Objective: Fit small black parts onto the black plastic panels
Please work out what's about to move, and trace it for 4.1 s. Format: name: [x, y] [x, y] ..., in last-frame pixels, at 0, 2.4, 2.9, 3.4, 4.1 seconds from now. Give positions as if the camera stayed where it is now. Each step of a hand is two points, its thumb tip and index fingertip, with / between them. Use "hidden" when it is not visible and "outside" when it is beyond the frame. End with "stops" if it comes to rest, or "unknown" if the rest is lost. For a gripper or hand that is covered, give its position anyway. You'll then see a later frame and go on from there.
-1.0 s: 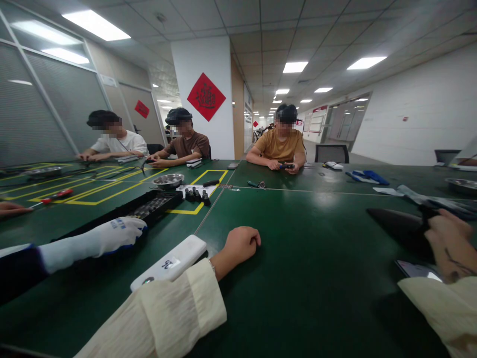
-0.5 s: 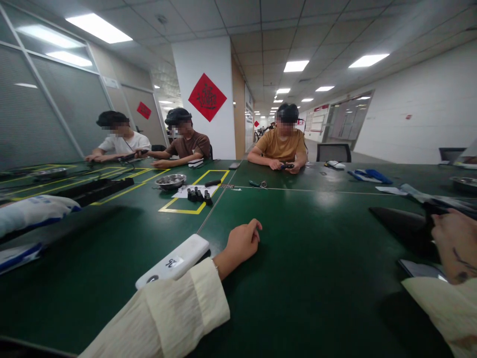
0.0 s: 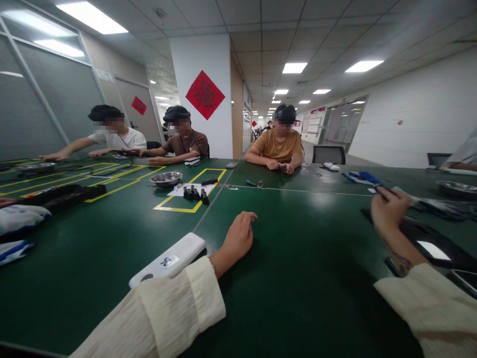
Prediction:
glossy black plastic panel: [423, 242] hidden hidden [352, 189] [291, 226]
small black part with metal bracket: [383, 192] [255, 235] [255, 235] [258, 238] [248, 231]
left hand: [248, 228]/[257, 219] [253, 230]/[257, 228] [256, 230]/[258, 230] [265, 246]/[265, 234] [255, 231]/[251, 234]

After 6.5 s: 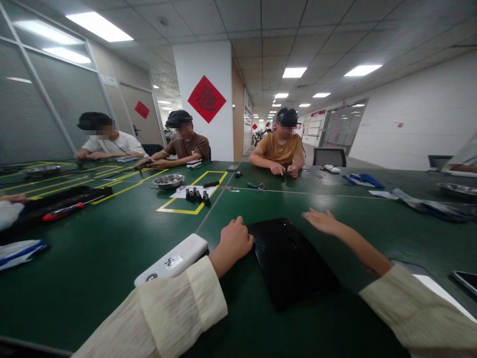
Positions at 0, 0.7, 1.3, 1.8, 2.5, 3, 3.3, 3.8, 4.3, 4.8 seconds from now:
small black part with metal bracket: hidden [217, 237] [214, 235] [241, 222] [243, 223] [243, 223] [241, 221] [241, 219] [242, 223] [243, 216]
left hand: [249, 234]/[245, 236] [233, 229]/[236, 229] [233, 225]/[232, 229] [236, 220]/[237, 220] [239, 220]/[236, 215] [240, 229]/[240, 213] [240, 223]/[239, 215] [239, 217]/[238, 221] [243, 229]/[238, 220] [246, 221]/[239, 209]
right hand: [300, 216]/[300, 222] [300, 217]/[297, 212] [300, 218]/[296, 213] stops

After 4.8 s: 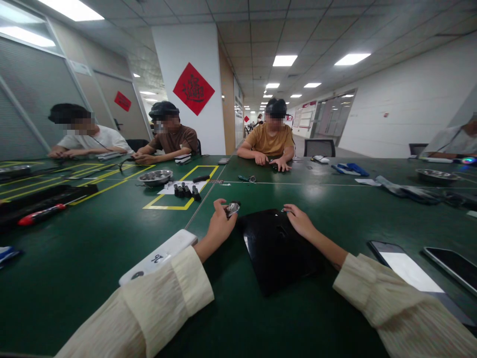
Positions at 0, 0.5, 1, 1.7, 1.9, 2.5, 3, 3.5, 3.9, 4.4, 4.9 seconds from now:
small black part with metal bracket: [231, 210] [243, 214] [251, 213] [257, 219] [257, 218] [257, 218] [256, 217] [256, 220] [273, 193] [291, 214] [285, 221]
left hand: [234, 214]/[227, 203] [242, 210]/[240, 205] [249, 210]/[251, 208] [248, 217]/[247, 223] [248, 217]/[248, 224] [250, 221]/[250, 228] [252, 224]/[248, 231] [251, 221]/[252, 226] [244, 216]/[245, 229] [247, 220]/[246, 235] [248, 222]/[247, 237]
right hand: [288, 213]/[282, 207] [280, 212]/[272, 204] [256, 224]/[254, 219] [257, 223]/[255, 215] [258, 222]/[256, 216] [257, 225]/[255, 220] [256, 225]/[253, 221] [255, 235]/[254, 220] [274, 206]/[273, 193] [282, 198]/[283, 205] [277, 202]/[277, 213]

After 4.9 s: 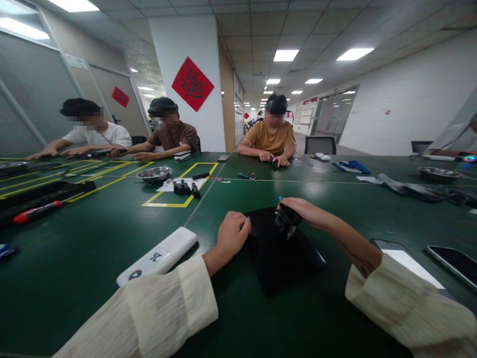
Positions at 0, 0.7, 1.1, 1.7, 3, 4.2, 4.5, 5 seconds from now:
glossy black plastic panel: [280, 247] [280, 247] [280, 247] [280, 247] [280, 247] [281, 243] [280, 234] [266, 226]
left hand: [249, 219]/[247, 235] [249, 220]/[248, 234] [250, 221]/[250, 235] [250, 221]/[250, 236] [250, 220]/[250, 235] [225, 204]/[231, 215] [222, 204]/[228, 212] [242, 210]/[243, 224]
right hand: [279, 200]/[278, 211] [282, 194]/[295, 209] [266, 199]/[285, 206] [268, 199]/[287, 205] [283, 204]/[280, 207] [278, 209]/[278, 203] [292, 198]/[288, 202] [278, 218]/[277, 222]

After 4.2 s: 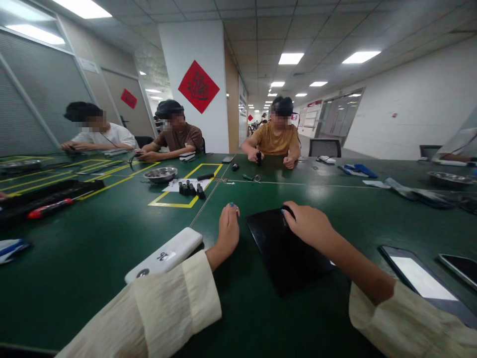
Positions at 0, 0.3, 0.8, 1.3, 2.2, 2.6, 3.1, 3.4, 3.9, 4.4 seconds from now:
glossy black plastic panel: [286, 247] [285, 237] [271, 229] [271, 231] stops
left hand: [231, 205]/[236, 216] [228, 206]/[233, 213] [248, 212]/[248, 225] [257, 221]/[254, 231] [255, 219]/[255, 232] [256, 220]/[254, 234] [258, 220]/[253, 236] [258, 220]/[253, 234] [254, 223]/[254, 228] [255, 226]/[254, 228]
right hand: [284, 212]/[284, 206] [298, 201]/[294, 204] [284, 221]/[282, 225] [285, 221]/[279, 223] stops

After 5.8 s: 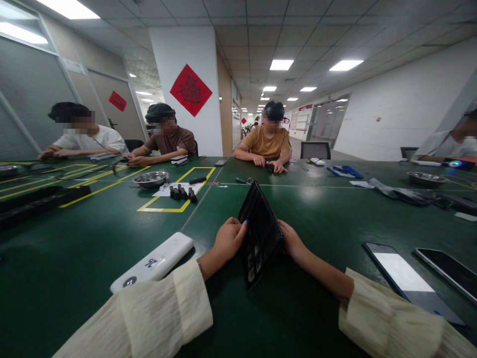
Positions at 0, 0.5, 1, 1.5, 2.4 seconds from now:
left hand: [247, 222]/[241, 242] [244, 222]/[243, 239] [245, 223]/[245, 233] stops

